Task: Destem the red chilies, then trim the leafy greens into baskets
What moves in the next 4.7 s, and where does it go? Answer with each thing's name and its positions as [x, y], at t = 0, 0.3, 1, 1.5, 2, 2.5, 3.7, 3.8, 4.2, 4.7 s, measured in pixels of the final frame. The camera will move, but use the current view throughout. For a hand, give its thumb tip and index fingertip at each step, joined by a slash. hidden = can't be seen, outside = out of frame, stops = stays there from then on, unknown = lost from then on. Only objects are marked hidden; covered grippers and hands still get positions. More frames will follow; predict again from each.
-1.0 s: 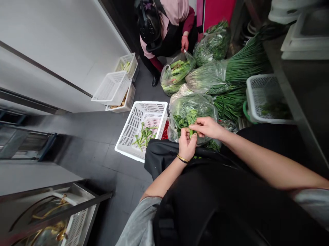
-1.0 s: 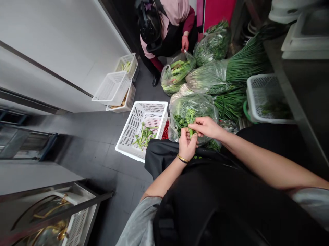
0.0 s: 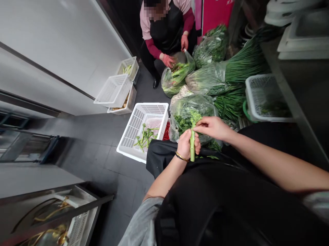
single broccolini stalk: [193, 137] [184, 135] [188, 139] [186, 139] [188, 141] hidden hidden hidden hidden hidden
bunch of leafy broccolini: hidden hidden hidden hidden hidden hidden [184, 121] [182, 119] [171, 115] [170, 132]
left hand: [189, 128]/[195, 133] [182, 127]/[187, 134] [185, 129]/[191, 137] [183, 127]/[187, 134] [184, 127]/[187, 130] unknown
right hand: [194, 129]/[197, 130] [196, 153]/[200, 152] [196, 131]/[195, 130] [197, 135]/[199, 135] [196, 138]/[194, 140] [219, 114]/[220, 106] [189, 112]/[181, 115] [182, 111]/[175, 114] [169, 90]/[168, 87] [204, 126]/[209, 125]

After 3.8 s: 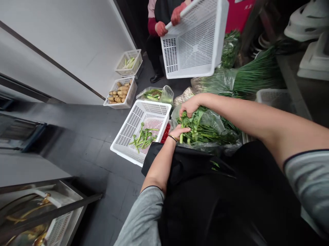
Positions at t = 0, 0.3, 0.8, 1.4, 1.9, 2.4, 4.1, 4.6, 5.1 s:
bunch of leafy broccolini: [188, 126] [177, 120] [176, 140] [183, 145] [183, 137] [186, 145] hidden [182, 138] [176, 140]
left hand: [191, 130]/[192, 127] [180, 121]/[183, 123] [183, 146]/[183, 143] [193, 149]/[189, 144] [193, 152]/[192, 148] [185, 159]/[191, 151] unknown
right hand: [189, 118]/[181, 120] [179, 94]/[177, 90] [209, 135]/[213, 135] [194, 141]/[189, 138] [214, 157]/[209, 149] [209, 137]/[200, 129] [211, 114]/[208, 116] [218, 129]/[219, 134] [209, 148]/[211, 152]

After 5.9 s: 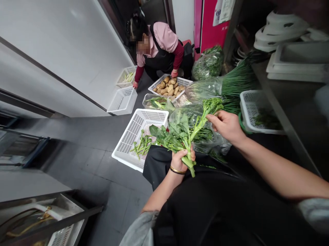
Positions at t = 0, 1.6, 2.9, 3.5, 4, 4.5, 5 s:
bunch of leafy broccolini: [182, 135] [192, 145] [187, 140] [195, 146] [186, 144] [185, 142] [185, 142]
left hand: [187, 151]/[190, 150] [193, 153]/[190, 152] [192, 159]/[196, 158] [196, 160]/[196, 154] [189, 170]/[194, 168] [194, 163]/[196, 162] [190, 162]/[191, 161]
right hand: [208, 118]/[211, 126] [188, 126]/[195, 130] [205, 125]/[209, 127] [189, 123]/[196, 127] [197, 122]/[195, 122] [195, 121]/[195, 121] [193, 115]/[194, 116]

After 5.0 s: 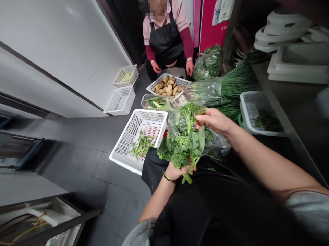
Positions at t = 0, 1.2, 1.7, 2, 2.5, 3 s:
bunch of leafy broccolini: [185, 146] [137, 136] [181, 139] [178, 138] [183, 138] [179, 137]
left hand: [191, 168]/[192, 166] [147, 139]/[147, 139] [189, 147]/[189, 144] [189, 148]/[190, 146] [194, 149]/[192, 147] [189, 148]/[189, 146]
right hand: [194, 118]/[195, 119] [185, 135]/[185, 134] [185, 131]/[190, 134] [191, 134]/[188, 131] [188, 129]/[193, 131] [190, 131]/[192, 131]

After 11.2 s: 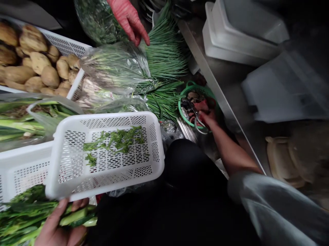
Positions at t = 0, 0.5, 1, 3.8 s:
bunch of leafy broccolini: hidden [18, 227] outside outside

